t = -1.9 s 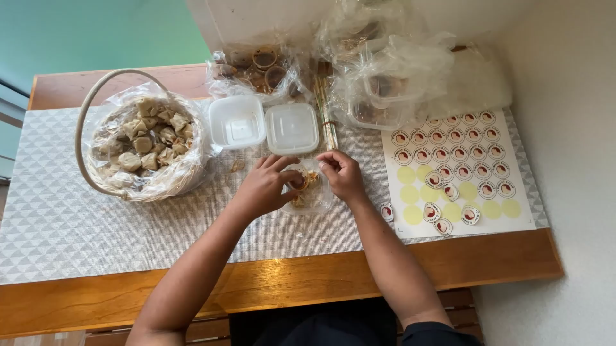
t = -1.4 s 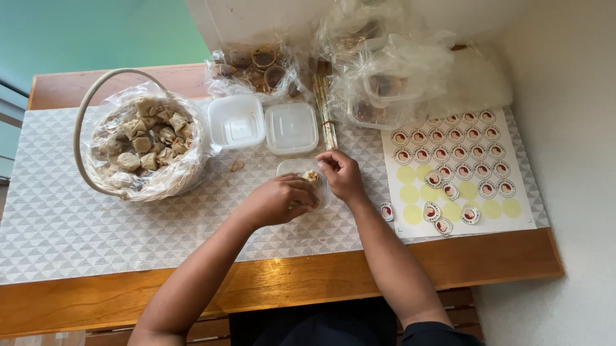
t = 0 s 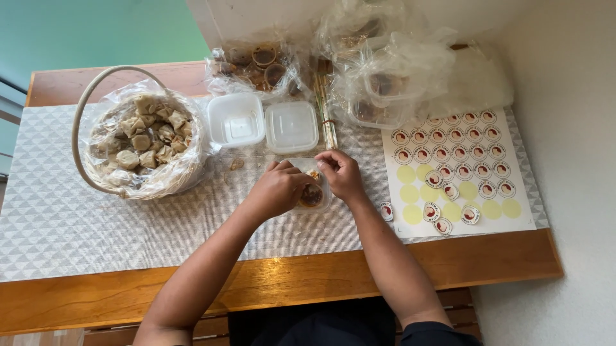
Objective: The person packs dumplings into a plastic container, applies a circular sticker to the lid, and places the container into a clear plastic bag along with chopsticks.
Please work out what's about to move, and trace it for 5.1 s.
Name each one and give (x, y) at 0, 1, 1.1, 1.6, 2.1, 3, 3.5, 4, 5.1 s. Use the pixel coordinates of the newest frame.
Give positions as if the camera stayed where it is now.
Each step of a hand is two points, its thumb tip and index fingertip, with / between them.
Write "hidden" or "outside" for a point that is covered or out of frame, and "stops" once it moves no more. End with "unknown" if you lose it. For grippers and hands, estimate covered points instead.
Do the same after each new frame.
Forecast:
left hand: (302, 187)/(313, 183) (306, 189)/(308, 180) (311, 196)/(311, 184) (309, 202)/(310, 189) (310, 202)/(309, 189) (290, 153)/(296, 104) (289, 159)/(305, 99) stops
right hand: (319, 164)/(317, 161) (318, 164)/(316, 161) (318, 164)/(317, 161) (318, 165)/(316, 162) (320, 163)/(316, 161) (327, 157)/(325, 158) (325, 161)/(324, 158) (325, 161)/(325, 160) (324, 163)/(324, 146)

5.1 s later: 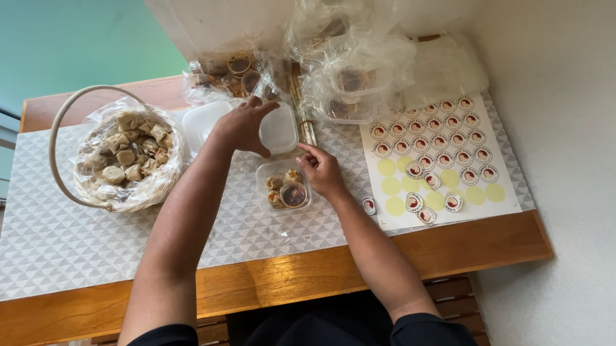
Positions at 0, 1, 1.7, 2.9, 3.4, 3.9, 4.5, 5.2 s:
clear square plastic lid: (273, 130) (270, 137) (283, 190) stops
round red and white sticker: (369, 205) (369, 205) (369, 205) (375, 209) (396, 204) (405, 193) (403, 196) (398, 195)
left hand: (265, 161)/(277, 103) (265, 177)/(268, 110) (275, 229)/(286, 165) (281, 209)/(267, 170) (280, 205)/(269, 171) (281, 205)/(270, 171) (279, 209)/(265, 170) (284, 209)/(271, 172)
right hand: (298, 161)/(298, 145) (295, 165)/(294, 155) (309, 155)/(297, 156) (362, 206)/(376, 193) (390, 199)/(393, 196) (400, 195)/(401, 188) (400, 196)/(405, 184) (457, 205)/(465, 205)

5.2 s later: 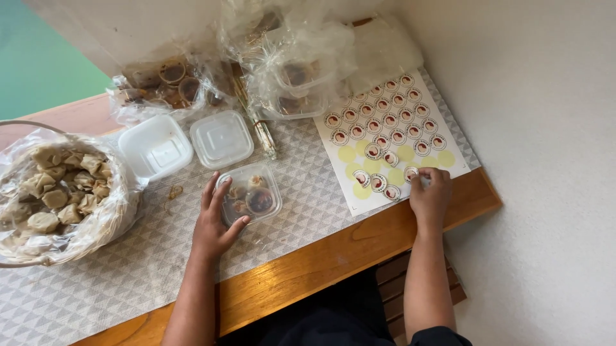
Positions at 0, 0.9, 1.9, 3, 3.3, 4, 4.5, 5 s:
round red and white sticker: (412, 175) (357, 169) (252, 191) (243, 196) stops
left hand: (251, 216)/(229, 181) (253, 224)/(234, 186) (240, 204)/(240, 202) (238, 203)/(234, 203) (231, 204)/(230, 198) (239, 203)/(231, 197) (238, 206)/(227, 191) (241, 205)/(233, 196)
right hand: (414, 175)/(420, 173) (358, 170)/(356, 166) (250, 194)/(248, 184) (247, 198)/(247, 192) (245, 199)/(243, 191) stops

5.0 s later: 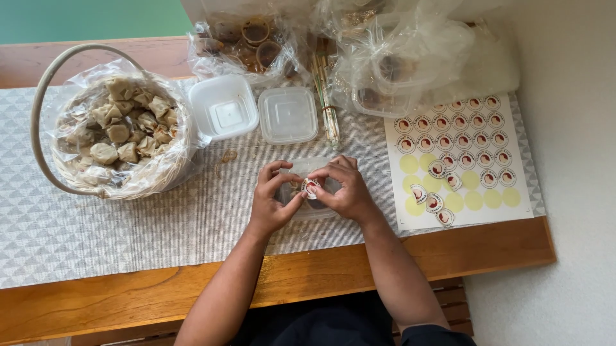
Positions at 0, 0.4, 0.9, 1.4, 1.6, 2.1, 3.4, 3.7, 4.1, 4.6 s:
left hand: (305, 194)/(299, 183) (303, 192)/(300, 184) (306, 194)/(301, 184) (306, 194)/(300, 186) (306, 195)/(300, 187) (306, 195)/(300, 186) (296, 191)/(298, 181) (290, 194)/(296, 176) (291, 193)/(295, 174) (316, 206)/(299, 158)
right hand: (311, 190)/(310, 179) (311, 189)/(310, 178) (311, 190)/(310, 179) (313, 188)/(312, 176) (318, 187)/(315, 172) (317, 190)/(313, 180) (326, 200)/(317, 198) (323, 197)/(311, 189) (320, 202)/(311, 195) (306, 196)/(305, 159)

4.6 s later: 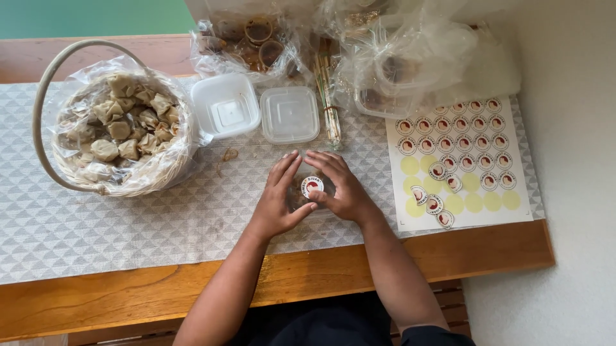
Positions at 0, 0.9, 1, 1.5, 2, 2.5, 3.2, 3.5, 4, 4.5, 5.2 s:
clear plastic container with dumplings: (311, 190) (313, 190) (313, 190) (311, 198) (316, 197) (316, 197) (316, 197) (317, 197) (317, 195) (309, 182) (305, 176)
clear square plastic lid: (311, 187) (313, 186) (313, 187) (312, 195) (316, 194) (316, 194) (316, 194) (317, 194) (317, 193) (309, 179) (305, 174)
round red and white sticker: (312, 186) (311, 186) (309, 186) (315, 194) (316, 192) (315, 193) (316, 192) (315, 192) (316, 191) (309, 179) (303, 173)
left hand: (316, 205)/(301, 157) (315, 204)/(291, 160) (312, 207)/(286, 164) (316, 230)/(281, 203) (322, 226)/(305, 160) (310, 203)/(306, 155) (309, 202)/(306, 156) (306, 207)/(307, 156) (304, 199)/(305, 156) (314, 200)/(291, 150) (287, 175)/(284, 148)
right hand: (307, 195)/(306, 159) (316, 179)/(324, 161) (320, 178)/(326, 162) (313, 194)/(310, 165) (323, 174)/(312, 159) (323, 192)/(310, 164) (322, 200)/(309, 167) (319, 195)/(309, 168) (324, 184)/(313, 164) (307, 189)/(311, 150) (325, 170)/(331, 176)

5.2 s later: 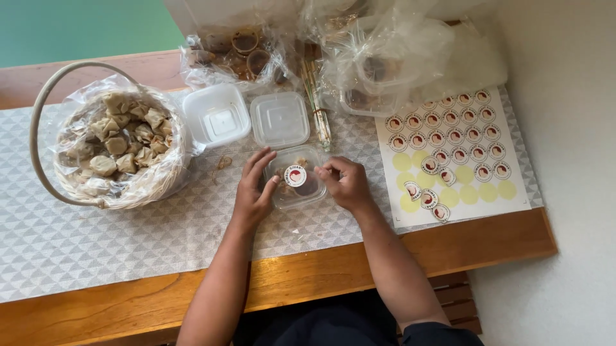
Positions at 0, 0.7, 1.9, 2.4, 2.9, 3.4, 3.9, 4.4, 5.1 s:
clear plastic bag: (469, 63) (469, 63) (471, 58) (471, 58) (470, 56) (470, 55) (469, 55) (467, 59) (475, 78)
left hand: (278, 179)/(274, 153) (300, 200)/(268, 148) (298, 188)/(287, 156) (297, 187)/(288, 156) (296, 185)/(287, 155) (295, 186)/(285, 154) (294, 185)/(284, 156) (293, 186)/(284, 157) (292, 192)/(284, 163)
right hand: (317, 172)/(323, 177) (303, 187)/(307, 151) (428, 85)/(443, 62) (408, 93)/(422, 62) (420, 76)/(432, 62) (424, 78)/(428, 66) (420, 75)/(424, 74) (431, 76)/(430, 86) (443, 110)/(438, 105)

